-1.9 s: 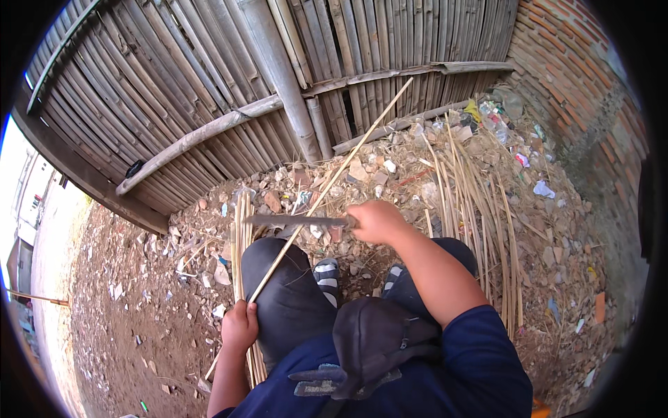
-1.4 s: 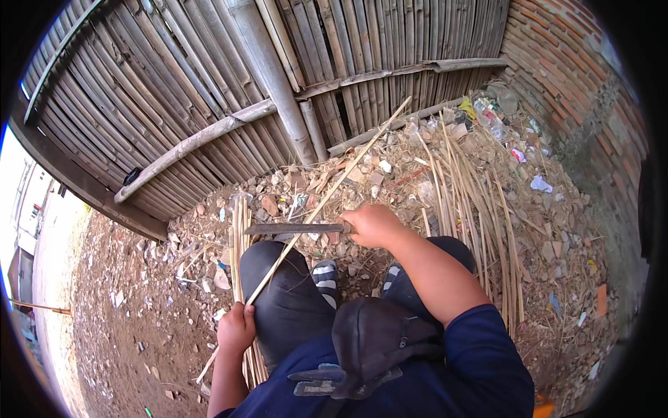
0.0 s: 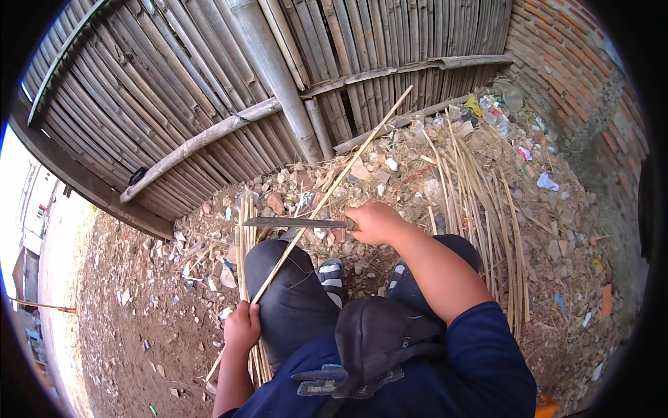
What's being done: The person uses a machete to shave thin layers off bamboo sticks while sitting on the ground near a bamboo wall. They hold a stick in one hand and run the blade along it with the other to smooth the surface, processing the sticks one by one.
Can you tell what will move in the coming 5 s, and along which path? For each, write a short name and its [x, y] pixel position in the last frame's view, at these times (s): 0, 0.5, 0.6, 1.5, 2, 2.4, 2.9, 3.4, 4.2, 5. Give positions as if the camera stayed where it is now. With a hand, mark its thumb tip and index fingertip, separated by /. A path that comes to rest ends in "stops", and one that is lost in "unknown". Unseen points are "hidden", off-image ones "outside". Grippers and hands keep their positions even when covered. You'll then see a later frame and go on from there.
machete: [303, 223] [341, 171] [336, 174] [321, 194] [321, 193] [343, 182] [338, 183] [337, 185] [304, 232] [336, 182]
right hand: [354, 234]/[354, 220] [369, 205]/[375, 193] [366, 208]/[371, 196] [360, 220]/[361, 202] [360, 219]/[364, 206] [372, 214]/[375, 205] [367, 212]/[372, 204] [371, 212]/[372, 202] [355, 239]/[355, 228] [364, 211]/[368, 200]

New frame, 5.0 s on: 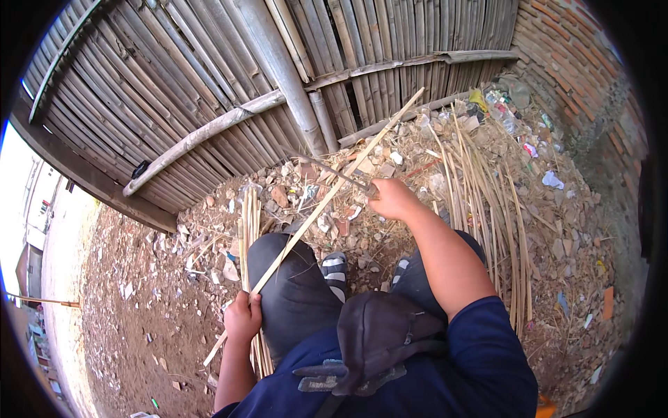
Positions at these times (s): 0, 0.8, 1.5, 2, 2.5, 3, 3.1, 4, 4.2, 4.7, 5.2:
machete: [340, 176] [342, 173] [342, 175] [316, 204] [326, 194] [337, 182] [332, 187] [326, 191] [312, 210] [311, 218] [332, 194]
right hand: [368, 205]/[372, 194] [374, 204]/[376, 192] [375, 206]/[379, 196] [363, 222]/[364, 211] [366, 216]/[368, 203] [374, 210]/[375, 196] [370, 212]/[372, 198] [367, 216]/[369, 203] [360, 226]/[361, 213] [361, 228]/[365, 219] [372, 214]/[372, 206]

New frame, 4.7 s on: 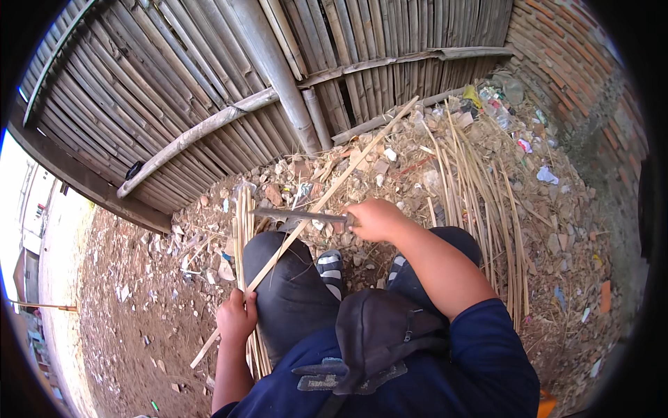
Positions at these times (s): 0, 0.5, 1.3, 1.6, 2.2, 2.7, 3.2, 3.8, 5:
machete: [306, 215] [327, 191] [295, 222] [343, 167] [334, 173] [305, 209] [334, 177] [316, 193] [340, 172]
right hand: [357, 224]/[361, 216] [367, 211]/[367, 203] [351, 226]/[350, 218] [374, 198]/[376, 190] [365, 204]/[369, 193] [353, 226]/[353, 216] [369, 206]/[372, 193] [358, 216]/[363, 205] [373, 203]/[371, 195]

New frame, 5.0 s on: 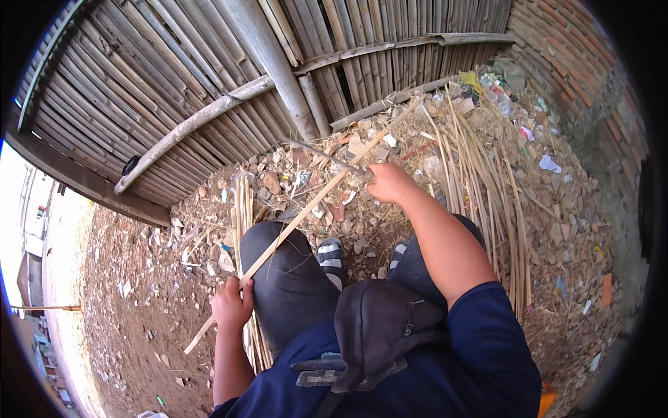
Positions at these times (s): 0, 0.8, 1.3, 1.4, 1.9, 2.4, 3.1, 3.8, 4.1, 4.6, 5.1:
machete: [336, 160] [326, 170] [306, 185] [331, 169] [306, 183] [306, 195] [314, 178] [326, 166] [338, 160] stops
right hand: [371, 190]/[369, 182] [365, 197]/[368, 188] [357, 205]/[360, 194] [361, 194]/[365, 185] [355, 206]/[357, 196] [354, 213]/[356, 202] [357, 201]/[359, 189] [365, 194]/[365, 178] [372, 190]/[374, 175] stops

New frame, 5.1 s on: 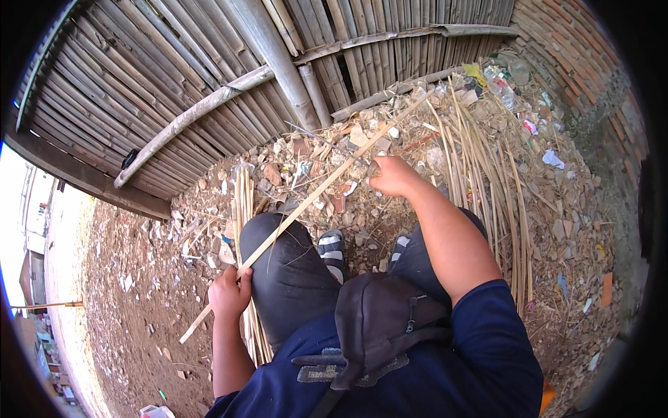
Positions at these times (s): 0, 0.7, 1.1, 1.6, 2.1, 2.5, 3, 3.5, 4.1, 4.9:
machete: [340, 149] [345, 151] [336, 166] [346, 151] [343, 148] [315, 188] [344, 157] [346, 155] [344, 155] [301, 202]
long thin bamboo strip: [307, 203] [307, 203] [307, 202] [307, 202] [308, 198] [302, 212] [312, 199] [308, 195] [310, 187] [304, 194]
right hand: [372, 181]/[375, 167] [370, 182]/[375, 166] [372, 187]/[372, 173] [372, 177]/[376, 170] [369, 182]/[374, 169] [366, 202]/[365, 191] [371, 185]/[372, 174] [369, 179]/[369, 174] [367, 186]/[369, 171] [357, 204]/[355, 197]

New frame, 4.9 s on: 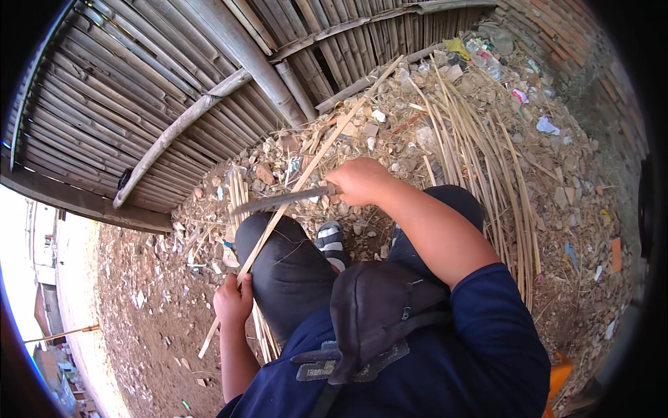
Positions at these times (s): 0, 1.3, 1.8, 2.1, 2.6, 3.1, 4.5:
machete: [291, 198] [387, 83] [495, 227] [482, 245] [467, 255] [473, 257] [375, 240]
long thin bamboo strip: hidden hidden hidden hidden hidden [476, 287] [297, 231]
left hand: [248, 274]/[238, 290] [273, 329]/[267, 332] [269, 333]/[264, 335] [257, 335]/[251, 337] [255, 336]/[250, 338] [278, 312]/[272, 312] [269, 255]/[247, 230]
right hand: [348, 193]/[345, 186] [406, 124]/[416, 117] [490, 257]/[498, 256] [478, 274]/[485, 273] [468, 284]/[472, 281] [470, 289]/[478, 284] [444, 254]/[440, 235]

